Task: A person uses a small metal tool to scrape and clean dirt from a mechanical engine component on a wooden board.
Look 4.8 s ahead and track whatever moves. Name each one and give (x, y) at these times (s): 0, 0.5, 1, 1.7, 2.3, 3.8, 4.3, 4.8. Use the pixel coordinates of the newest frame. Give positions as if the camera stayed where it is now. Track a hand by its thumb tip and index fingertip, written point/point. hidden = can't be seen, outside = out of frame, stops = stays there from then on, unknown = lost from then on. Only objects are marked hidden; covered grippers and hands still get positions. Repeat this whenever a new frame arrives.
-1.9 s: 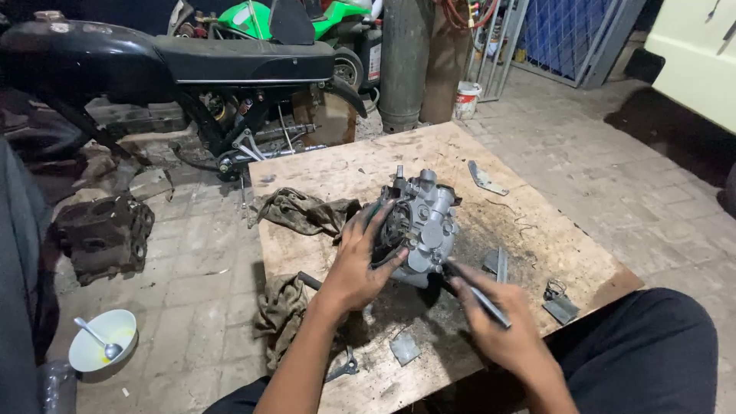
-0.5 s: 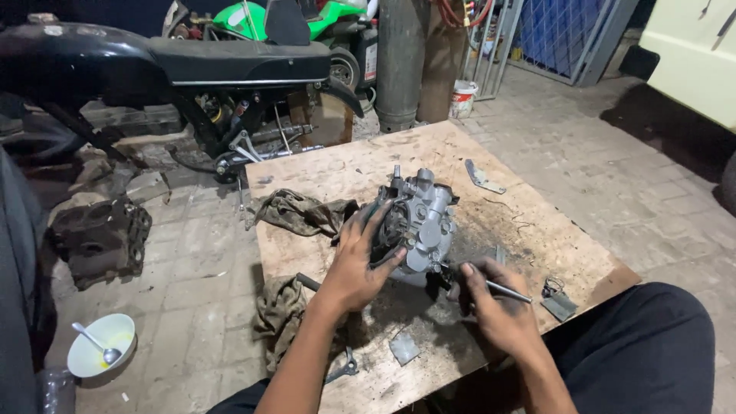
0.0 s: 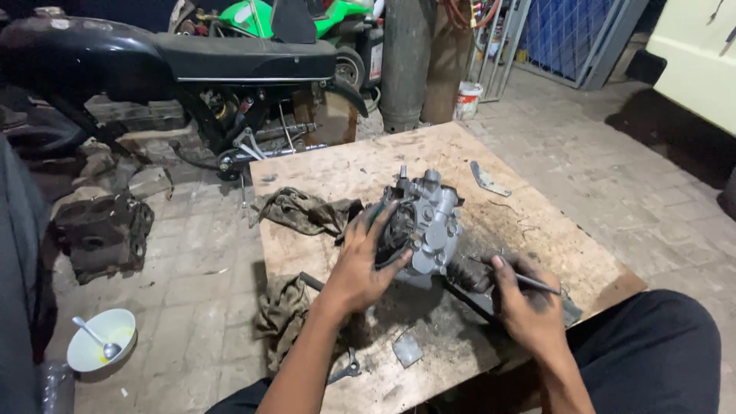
thin metal scraping tool: (526, 279) (512, 280) (525, 271) (481, 289) (474, 301) (383, 344) (387, 343) (424, 318)
left hand: (413, 255)/(394, 201) (413, 258)/(396, 203) (410, 256)/(396, 205) (409, 271)/(384, 207) (349, 302)/(353, 295) (339, 251)/(358, 252) (337, 255)/(355, 264) (330, 258)/(347, 270)
right hand: (497, 265)/(485, 268) (474, 262)/(464, 264) (498, 254)/(489, 260) (472, 287)/(469, 276) (477, 302)/(479, 313) (388, 374)/(382, 379) (398, 360)/(383, 381) (418, 339)/(413, 348)

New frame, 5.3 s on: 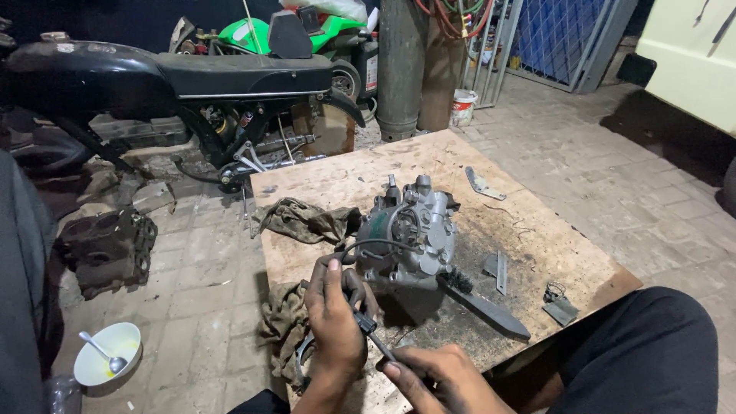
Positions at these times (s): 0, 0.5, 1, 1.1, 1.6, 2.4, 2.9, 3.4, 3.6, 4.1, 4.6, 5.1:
thin metal scraping tool: (384, 351) (393, 338) (411, 332) (414, 333) (411, 334) (399, 338) (399, 334) (399, 334) (402, 336) (413, 338) (407, 348) (412, 351)
black cable connector plug: (365, 323) (370, 316) (387, 312) (390, 313) (391, 318) (380, 303) (382, 313) (382, 316) (387, 317) (397, 322) (389, 330) (391, 333)
left hand: (330, 266)/(354, 287) (334, 267)/(359, 280) (377, 277)/(399, 303) (381, 281)/(397, 316) (375, 291)/(403, 330) (356, 279)/(386, 312) (364, 276)/(406, 321) (368, 279)/(411, 325) (378, 281)/(420, 322) (394, 287)/(444, 331) (382, 285)/(431, 345) (382, 284)/(425, 349)
right hand: (392, 373)/(393, 389) (398, 358)/(408, 380) (412, 350)/(410, 365) (418, 350)/(414, 365) (417, 357)/(404, 354) (405, 365)/(407, 379) (403, 366)/(398, 364) (412, 367)/(406, 367) (410, 364)/(406, 369) (415, 360)/(413, 359) (415, 375)/(407, 366) (414, 377)/(411, 359)

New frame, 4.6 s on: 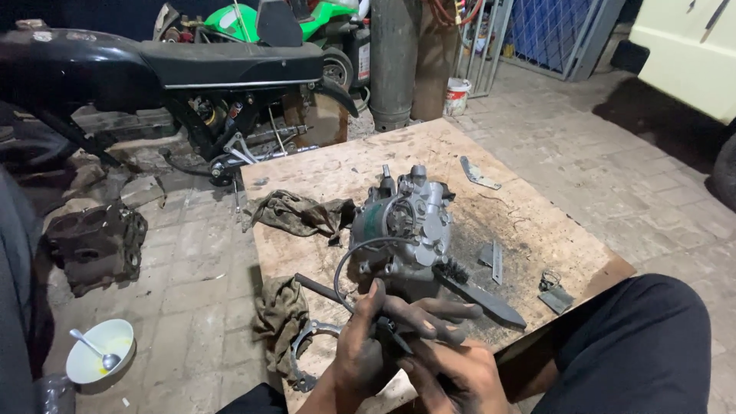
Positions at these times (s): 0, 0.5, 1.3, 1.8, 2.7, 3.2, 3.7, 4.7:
thin metal scraping tool: (401, 343) (406, 346) (408, 347) (416, 340) (480, 314) (482, 310) (469, 306) (472, 321)
black cable connector plug: (383, 325) (386, 329) (390, 326) (398, 325) (450, 318) (449, 315) (437, 318) (437, 337)
left hand: (376, 280)/(425, 339) (375, 279)/(419, 345) (374, 276)/(416, 340) (381, 284)/(441, 339) (456, 375)/(462, 340) (431, 326)/(430, 314) (437, 335)/(438, 347) (427, 349)/(435, 333)
right hand: (410, 370)/(402, 361) (409, 371)/(406, 354) (409, 370)/(403, 347) (416, 359)/(410, 351) (458, 335)/(449, 308) (456, 328)/(440, 308) (454, 327)/(437, 310) (456, 341)/(434, 315)

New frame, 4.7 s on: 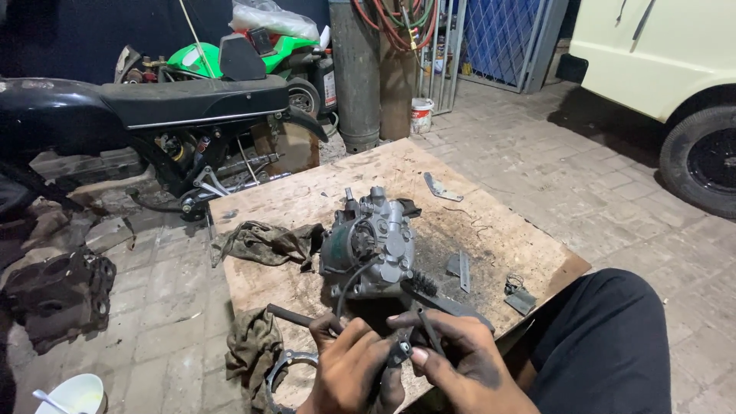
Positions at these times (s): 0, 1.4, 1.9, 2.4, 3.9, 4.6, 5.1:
thin metal scraping tool: (430, 331) (446, 286) (453, 283) (451, 282) (424, 341) (408, 345) (410, 351)
black cable connector plug: (400, 351) hidden hidden hidden (325, 307) stops
left hand: (392, 364)/(399, 346) (367, 307)/(336, 257) (364, 305)/(338, 256) (363, 306)/(337, 255) (328, 316)/(330, 283) (328, 317)/(332, 287) (330, 320)/(335, 292)
right hand: (416, 352)/(395, 329) (424, 265)/(402, 266) (424, 269)/(408, 275) (423, 272)/(420, 286) (417, 340)/(412, 337) (393, 344)/(390, 336) (399, 351)/(402, 349)

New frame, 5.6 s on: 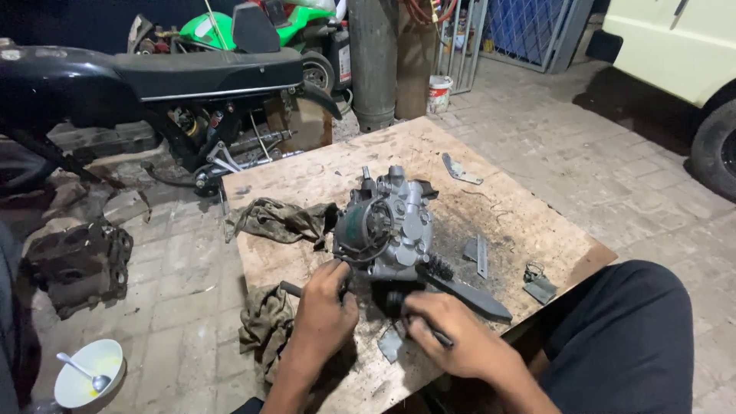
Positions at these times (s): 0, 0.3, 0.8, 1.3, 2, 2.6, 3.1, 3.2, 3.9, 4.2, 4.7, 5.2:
thin metal scraping tool: (430, 327) (429, 315) (436, 316) (427, 307) (430, 305) (414, 312) (417, 316) (421, 325) stops
left hand: (343, 295)/(354, 269) (349, 295)/(349, 261) (348, 299)/(354, 269) (349, 299)/(357, 275) (344, 296)/(356, 279) (357, 292)/(356, 282) (365, 287)/(357, 280) stops
right hand: (406, 323)/(408, 327) (406, 307)/(409, 316) (423, 311)/(405, 306) (407, 302)/(407, 292) (419, 304)/(410, 306) (394, 305)/(396, 313) (400, 310)/(399, 314) (412, 325)/(396, 304) (407, 317)/(402, 317) (411, 323)/(398, 313) (412, 322)/(402, 300) (409, 319)/(395, 299)

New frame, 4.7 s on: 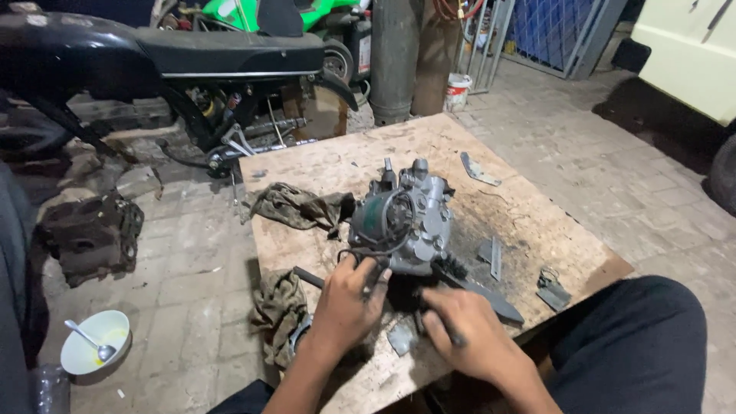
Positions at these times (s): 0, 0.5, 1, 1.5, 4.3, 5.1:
thin metal scraping tool: (444, 321) (442, 319) (442, 318) (434, 315) hidden (459, 306)
right hand: (432, 320)/(423, 297) (430, 316)/(417, 295) (430, 315)/(426, 310) (418, 311)/(412, 284) (573, 355)/(578, 351) (426, 290)/(424, 288)

